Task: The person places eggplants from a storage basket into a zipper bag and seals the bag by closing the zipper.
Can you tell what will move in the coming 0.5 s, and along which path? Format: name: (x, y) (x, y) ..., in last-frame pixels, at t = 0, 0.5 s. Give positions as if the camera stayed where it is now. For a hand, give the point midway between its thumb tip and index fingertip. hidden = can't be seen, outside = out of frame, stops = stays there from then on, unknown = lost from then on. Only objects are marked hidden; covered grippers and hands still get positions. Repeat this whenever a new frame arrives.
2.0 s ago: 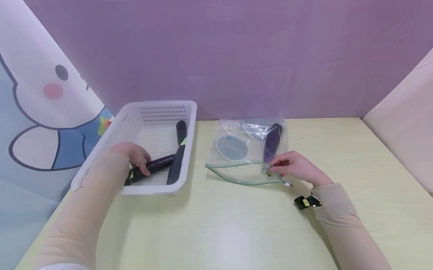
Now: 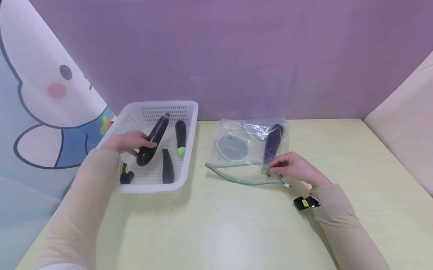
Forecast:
large glossy purple eggplant: (154, 140) (171, 129)
left hand: (153, 145) (172, 135)

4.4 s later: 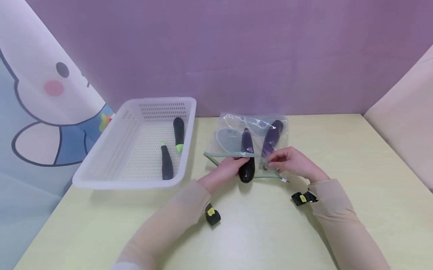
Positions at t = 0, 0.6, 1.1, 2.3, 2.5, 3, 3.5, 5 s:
large glossy purple eggplant: (247, 155) (251, 143) (254, 139) (262, 142) stops
left hand: (248, 160) (252, 146) (252, 141) (261, 144) (260, 144) (259, 145) (259, 144) (257, 161)

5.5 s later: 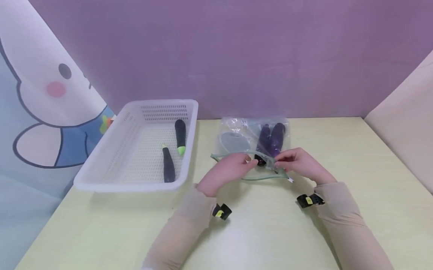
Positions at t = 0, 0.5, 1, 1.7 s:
left hand: (254, 162) (237, 147) (198, 127) (170, 103)

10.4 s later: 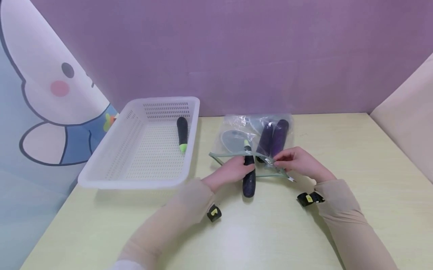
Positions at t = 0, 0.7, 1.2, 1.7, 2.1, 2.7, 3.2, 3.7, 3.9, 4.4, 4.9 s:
slim dark eggplant with green tip: (249, 170) (251, 155) (253, 150) (256, 149) stops
left hand: (251, 168) (253, 151) (253, 147) (256, 148) (257, 148) (256, 143) (256, 142) (259, 144) (259, 143) (253, 142) (255, 151)

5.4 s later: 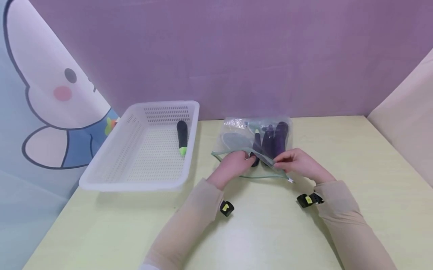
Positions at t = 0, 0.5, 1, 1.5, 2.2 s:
left hand: (251, 162) (249, 161) (242, 156) (227, 143) (199, 119)

